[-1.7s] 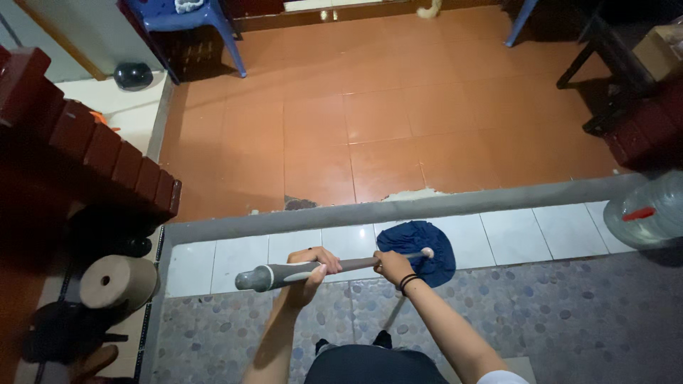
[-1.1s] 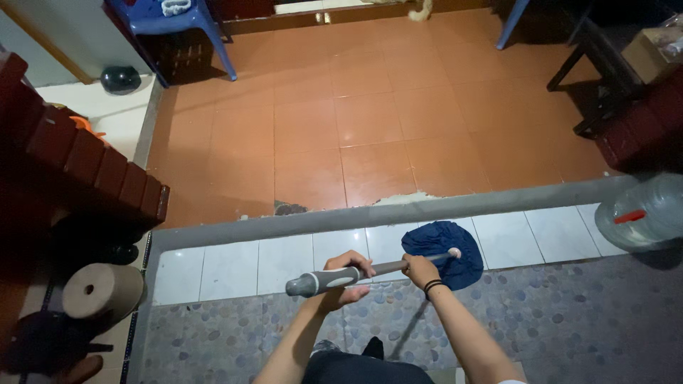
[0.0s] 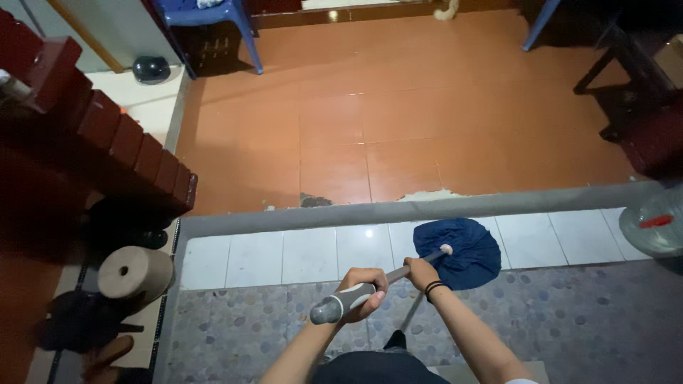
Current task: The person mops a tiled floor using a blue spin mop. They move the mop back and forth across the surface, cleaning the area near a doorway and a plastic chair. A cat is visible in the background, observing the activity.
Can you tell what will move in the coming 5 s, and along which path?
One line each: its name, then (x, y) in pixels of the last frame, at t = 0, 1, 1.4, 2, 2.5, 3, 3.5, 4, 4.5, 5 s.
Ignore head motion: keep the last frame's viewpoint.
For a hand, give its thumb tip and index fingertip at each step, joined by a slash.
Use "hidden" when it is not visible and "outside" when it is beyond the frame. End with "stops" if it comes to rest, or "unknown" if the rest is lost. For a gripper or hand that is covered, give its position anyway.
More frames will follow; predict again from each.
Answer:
blue spin mop with gray handle: (398, 274) (306, 281) (275, 287) (255, 291) (281, 282) (310, 271) (345, 262) (372, 256) (363, 260) (322, 266)
left hand: (381, 294)/(377, 296) (271, 315)/(265, 316) (233, 322)/(226, 326) (199, 336)/(192, 334) (228, 315)/(223, 314) (268, 290)/(265, 293) (302, 272)/(305, 275) (339, 269)/(339, 271) (330, 273)/(329, 278) (277, 285)/(276, 287)
right hand: (404, 271)/(404, 267) (320, 279)/(322, 274) (295, 284)/(296, 278) (280, 289)/(280, 282) (302, 280)/(304, 276) (327, 276)/(329, 271) (362, 265)/(363, 260) (385, 260)/(384, 253) (376, 262)/(376, 258) (343, 267)/(344, 264)

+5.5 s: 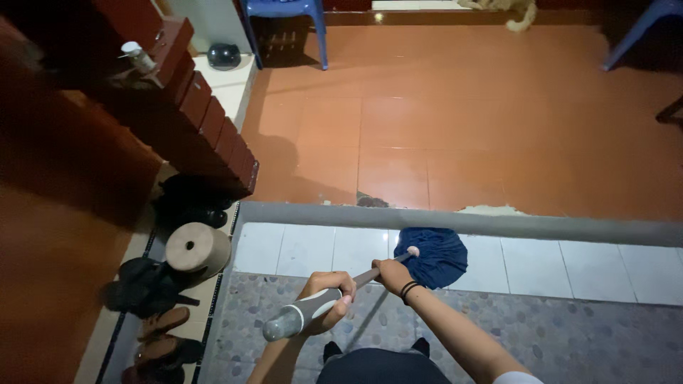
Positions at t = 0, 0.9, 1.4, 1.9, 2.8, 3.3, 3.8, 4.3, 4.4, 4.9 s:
blue spin mop with gray handle: (367, 276) (321, 281) (340, 278) (371, 280) (445, 275) (449, 275) (415, 273) (357, 277) (346, 278) (297, 284)
left hand: (349, 301)/(342, 302) (281, 310)/(277, 309) (296, 301)/(297, 303) (335, 292)/(337, 297) (425, 289)/(421, 288) (434, 287)/(429, 289) (398, 289)/(392, 290) (325, 299)/(323, 300) (310, 302)/(308, 301) (244, 315)/(243, 315)
right hand: (374, 276)/(376, 272) (336, 282)/(338, 275) (358, 279)/(359, 272) (386, 282)/(388, 275) (450, 276)/(450, 268) (452, 278)/(453, 270) (421, 273)/(422, 268) (370, 276)/(372, 272) (361, 277)/(363, 272) (318, 281)/(320, 274)

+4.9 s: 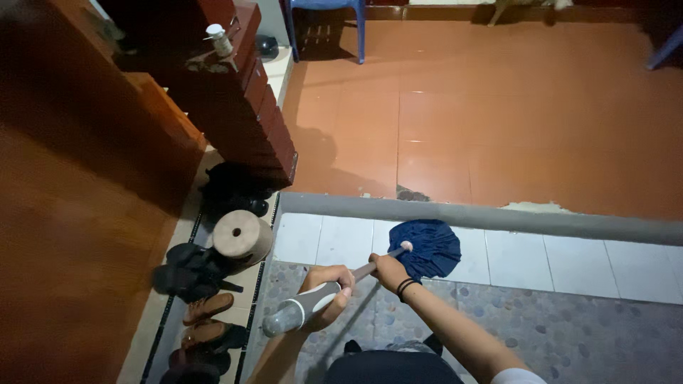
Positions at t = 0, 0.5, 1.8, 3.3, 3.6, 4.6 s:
blue spin mop with gray handle: (365, 271) (343, 272) (433, 271) (365, 283) (328, 286) (269, 301)
left hand: (346, 294)/(341, 295) (315, 297)/(310, 298) (421, 285)/(421, 290) (349, 318)/(342, 317) (293, 327)/(291, 324) (236, 359)/(229, 356)
right hand: (372, 272)/(373, 264) (355, 273)/(355, 266) (437, 274)/(437, 266) (374, 277)/(375, 271) (344, 278)/(343, 272) (288, 290)/(285, 280)

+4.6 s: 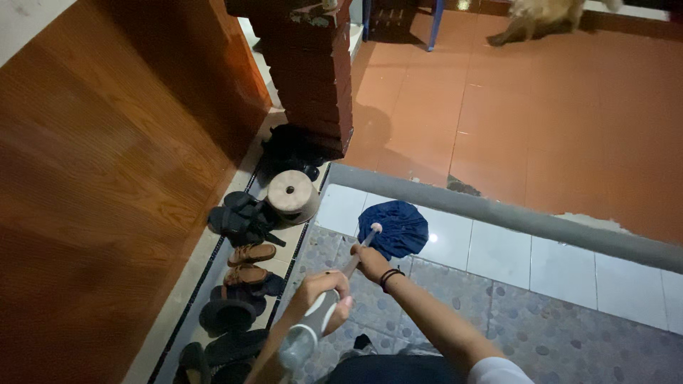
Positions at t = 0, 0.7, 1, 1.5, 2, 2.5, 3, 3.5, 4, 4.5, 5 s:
blue spin mop with gray handle: (351, 266) (444, 279) (460, 282) (492, 291) (495, 293) (475, 287) (452, 268) (431, 256) (430, 260) (466, 282) (535, 313)
left hand: (346, 303)/(339, 300) (458, 306)/(469, 289) (446, 292)/(453, 279) (475, 288)/(471, 279) (474, 287)/(471, 280) (455, 280)/(455, 273) (433, 265)/(432, 260) (418, 257)/(416, 253) (416, 259)/(415, 255) (445, 278)/(444, 272) (507, 307)/(500, 300)
right hand: (355, 264)/(354, 253) (439, 278)/(433, 273) (465, 296)/(466, 285) (531, 320)/(528, 311) (536, 321)/(531, 313) (514, 317)/(511, 309) (486, 292)/(484, 284) (460, 276)/(455, 271) (458, 273)/(453, 274) (507, 292)/(494, 293) (607, 334)/(589, 336)

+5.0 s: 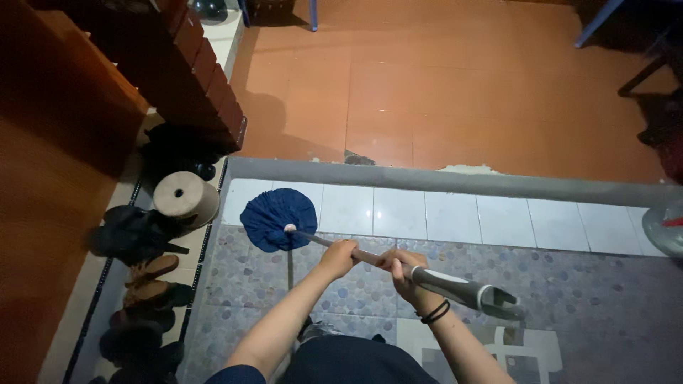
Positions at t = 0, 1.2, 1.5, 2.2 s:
blue spin mop with gray handle: (366, 257) (379, 264) (360, 267) (318, 266)
left hand: (360, 258)/(354, 254) (372, 265)/(365, 261) (353, 268)/(345, 264) (313, 266)/(306, 263)
right hand: (393, 261)/(387, 266) (409, 266)/(405, 271) (387, 267)/(382, 273) (342, 263)/(335, 268)

